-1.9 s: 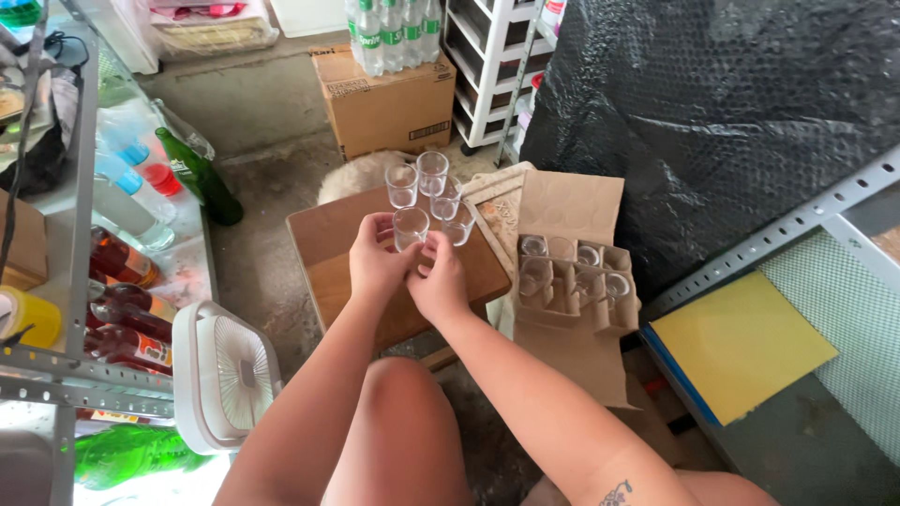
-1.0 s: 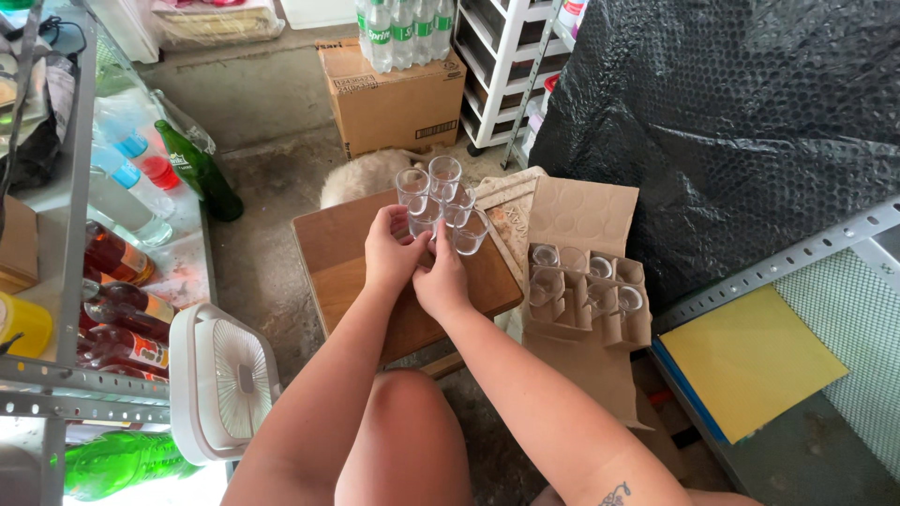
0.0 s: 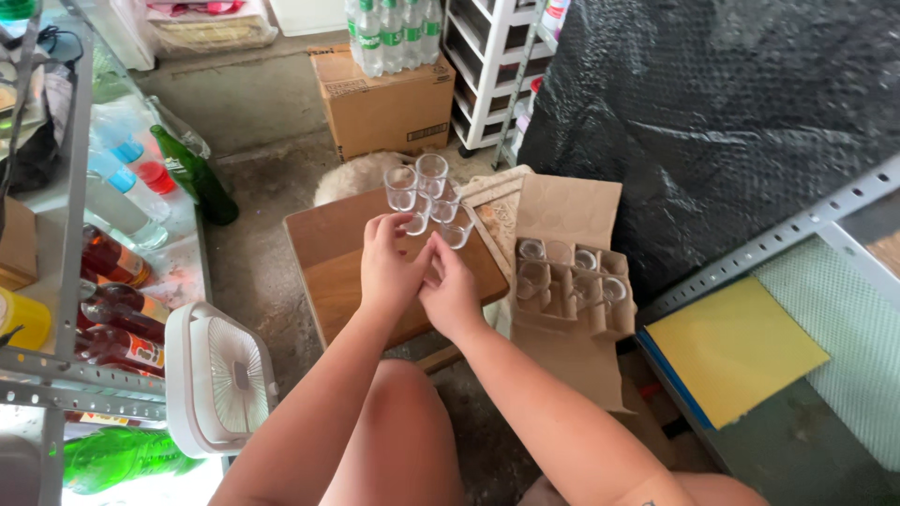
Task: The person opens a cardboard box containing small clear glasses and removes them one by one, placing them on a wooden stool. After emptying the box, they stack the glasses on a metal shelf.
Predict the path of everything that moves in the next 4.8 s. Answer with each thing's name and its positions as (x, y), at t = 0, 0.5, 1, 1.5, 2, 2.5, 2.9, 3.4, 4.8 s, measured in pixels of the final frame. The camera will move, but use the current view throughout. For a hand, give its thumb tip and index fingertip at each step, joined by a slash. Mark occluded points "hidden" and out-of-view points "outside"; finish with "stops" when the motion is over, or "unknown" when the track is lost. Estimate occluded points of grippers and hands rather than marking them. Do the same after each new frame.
small clear glass: (586, 288) (586, 288) (586, 288) (586, 288) (585, 287) (587, 282) (578, 274) (515, 262) (419, 235)
left hand: (434, 245)/(409, 221) (563, 275)/(559, 259) (592, 294)/(590, 286) (584, 302)/(580, 282) (580, 303)/(569, 282) (585, 304)/(571, 276) (579, 291)/(573, 260) (511, 284)/(500, 247) (419, 253)/(402, 228)
right hand: (422, 287)/(438, 234) (548, 273)/(558, 257) (587, 292)/(590, 287) (584, 306)/(598, 279) (586, 303)/(596, 278) (592, 300)/(603, 275) (578, 294)/(600, 262) (510, 284)/(535, 254) (421, 253)/(436, 239)

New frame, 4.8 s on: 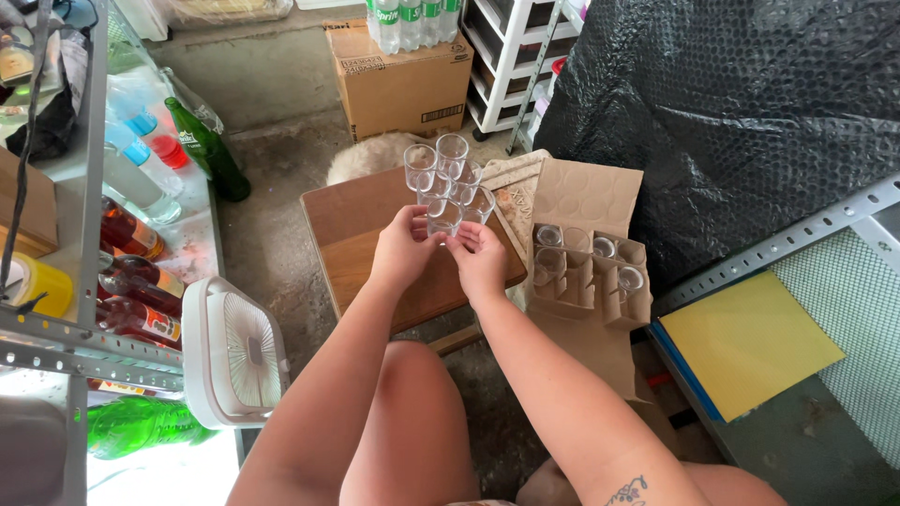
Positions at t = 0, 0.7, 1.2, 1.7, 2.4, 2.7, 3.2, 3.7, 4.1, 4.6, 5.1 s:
small clear glass: (627, 278) (627, 278) (627, 278) (627, 278) (630, 280) (627, 280) (640, 279) (636, 265) (610, 246) (494, 242) (388, 226)
left hand: (444, 237)/(427, 211) (449, 231)/(428, 210) (576, 252)/(573, 236) (624, 280)/(622, 276) (630, 290)/(623, 271) (625, 289)/(615, 274) (641, 289)/(633, 265) (634, 248)/(623, 250) (612, 271)/(580, 236) (502, 280)/(477, 221) (394, 258)/(373, 219)
right hand: (445, 238)/(461, 224) (464, 247)/(476, 232) (573, 254)/(580, 249) (662, 298)/(669, 292) (630, 298)/(646, 277) (629, 297)/(642, 274) (640, 289)/(657, 268) (639, 283)/(663, 254) (619, 269)/(631, 260) (500, 269)/(524, 247) (395, 258)/(407, 224)

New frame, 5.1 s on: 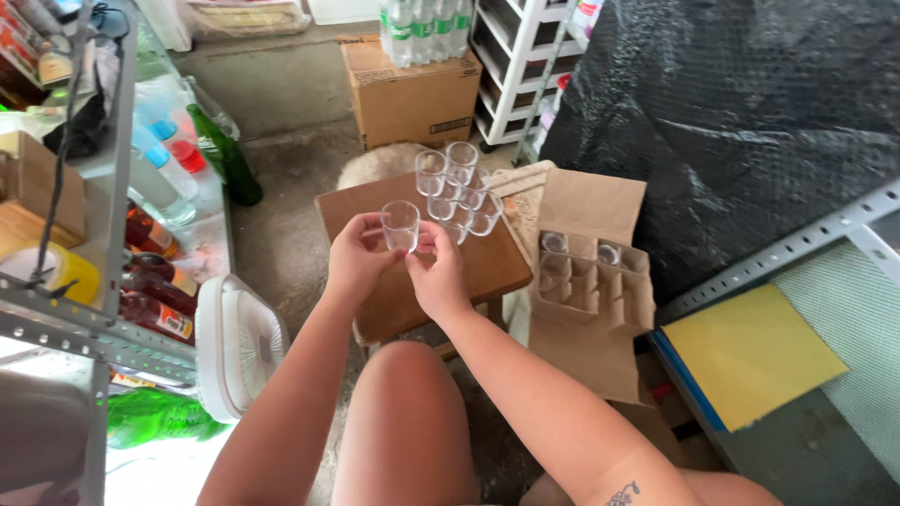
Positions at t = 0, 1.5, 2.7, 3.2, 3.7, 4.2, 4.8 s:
small clear glass: (401, 226) (400, 183) stops
small clear glass: (553, 270) (553, 270) hidden (567, 266) (565, 267) (577, 262) (579, 252)
left hand: (407, 257)/(387, 219) (414, 235)/(382, 201) (570, 263)/(563, 258) (557, 261)/(553, 256) (554, 250)/(549, 249) (560, 256)/(560, 247) (579, 274)/(572, 235)
right hand: (408, 256)/(420, 224) (414, 264)/(419, 222) (574, 279)/(587, 255) (560, 283)/(573, 257) (559, 285)/(571, 258) (567, 278)/(582, 250) (569, 277)/(592, 242)

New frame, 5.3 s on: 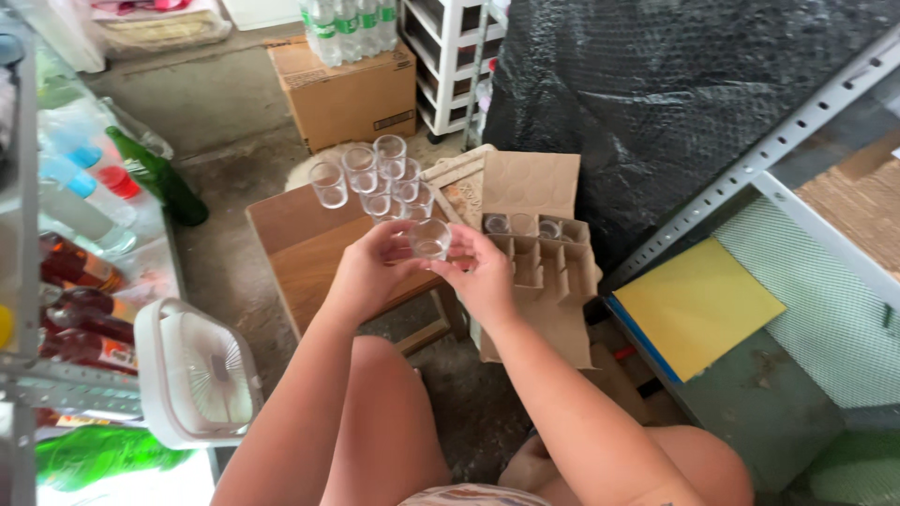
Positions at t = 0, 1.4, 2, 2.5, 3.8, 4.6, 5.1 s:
small clear glass: (430, 240) (346, 209) stops
left hand: (428, 265)/(412, 222) (343, 223)/(325, 200) (344, 228)/(316, 207) (399, 235)/(394, 220) (569, 238)/(567, 229) (565, 226)/(566, 223) (578, 233)/(575, 210)
right hand: (431, 264)/(452, 227) (348, 241)/(364, 205) (349, 250)/(366, 217) (395, 245)/(399, 221) (598, 244)/(598, 230) (584, 246)/(588, 224) (587, 235)/(598, 213)

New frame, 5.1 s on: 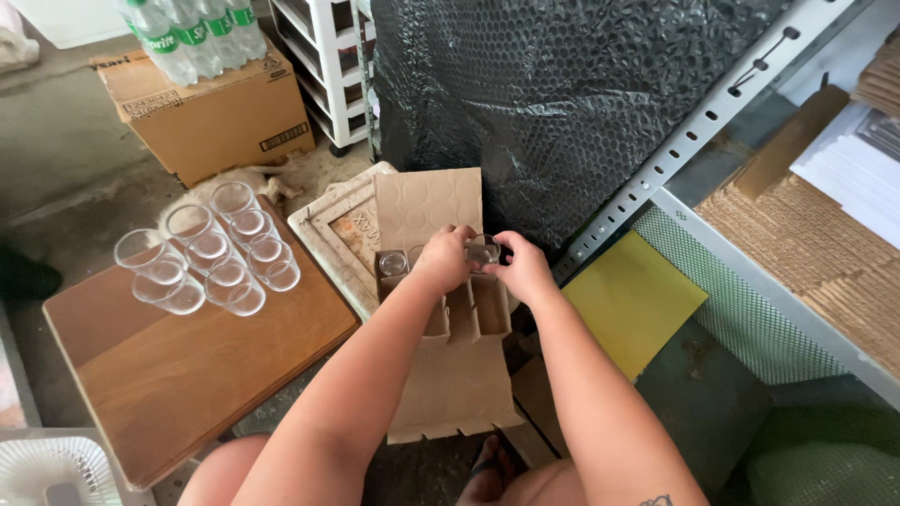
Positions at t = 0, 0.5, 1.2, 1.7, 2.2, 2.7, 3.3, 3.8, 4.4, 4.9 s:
small clear glass: (482, 256) (466, 253) (314, 312) (173, 337) (177, 317) (187, 315) stops
left hand: (476, 266)/(471, 238) (459, 271)/(457, 234) (284, 357)/(273, 304) (137, 379)/(112, 341) (152, 351)/(127, 322) (165, 344)/(138, 315) (135, 333)/(98, 314) (356, 306)/(351, 290) (447, 264)/(447, 261) (444, 249)/(441, 252)
right hand: (484, 270)/(495, 240) (471, 272)/(486, 236) (311, 340)/(336, 288) (161, 369)/(188, 323) (178, 343)/(196, 306) (189, 340)/(209, 305) (223, 343)/(230, 324) (386, 299)/(385, 291) (471, 263)/(471, 255) (464, 269)/(460, 254)

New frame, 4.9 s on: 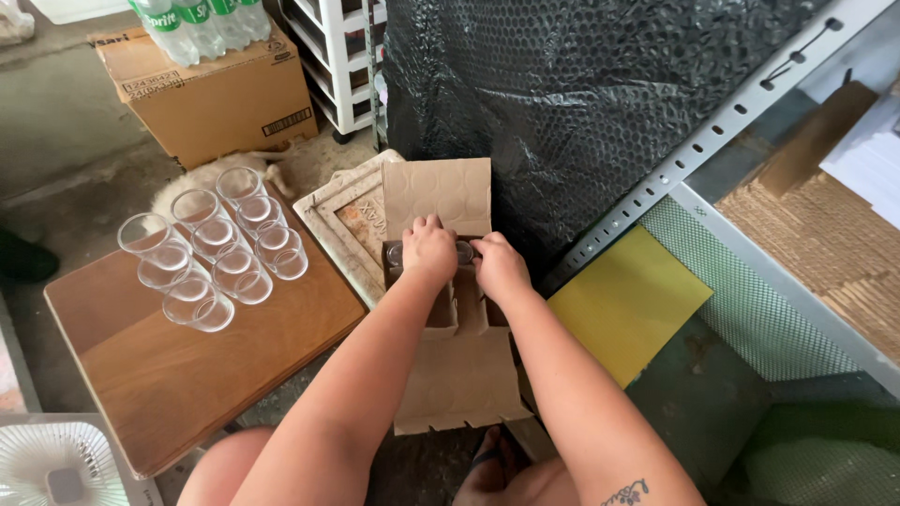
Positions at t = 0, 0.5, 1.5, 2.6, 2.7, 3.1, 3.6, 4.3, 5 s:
small clear glass: (464, 253) (464, 254) (469, 239) (322, 331) (312, 323) (298, 301) (293, 278) (285, 283) (287, 284)
left hand: (455, 240)/(451, 243) (447, 251)/(447, 246) (468, 256)/(462, 223) (286, 314)/(306, 345) (280, 310)/(292, 338) (262, 311)/(270, 302) (271, 302)/(267, 299) (262, 309)/(237, 302) (428, 292)/(424, 287)
right hand: (475, 260)/(470, 245) (463, 271)/(465, 243) (468, 252)/(473, 218) (314, 374)/(310, 320) (299, 373)/(306, 314) (283, 339)/(299, 293) (280, 313)/(298, 269) (289, 316)/(301, 268) (448, 253)/(443, 246)

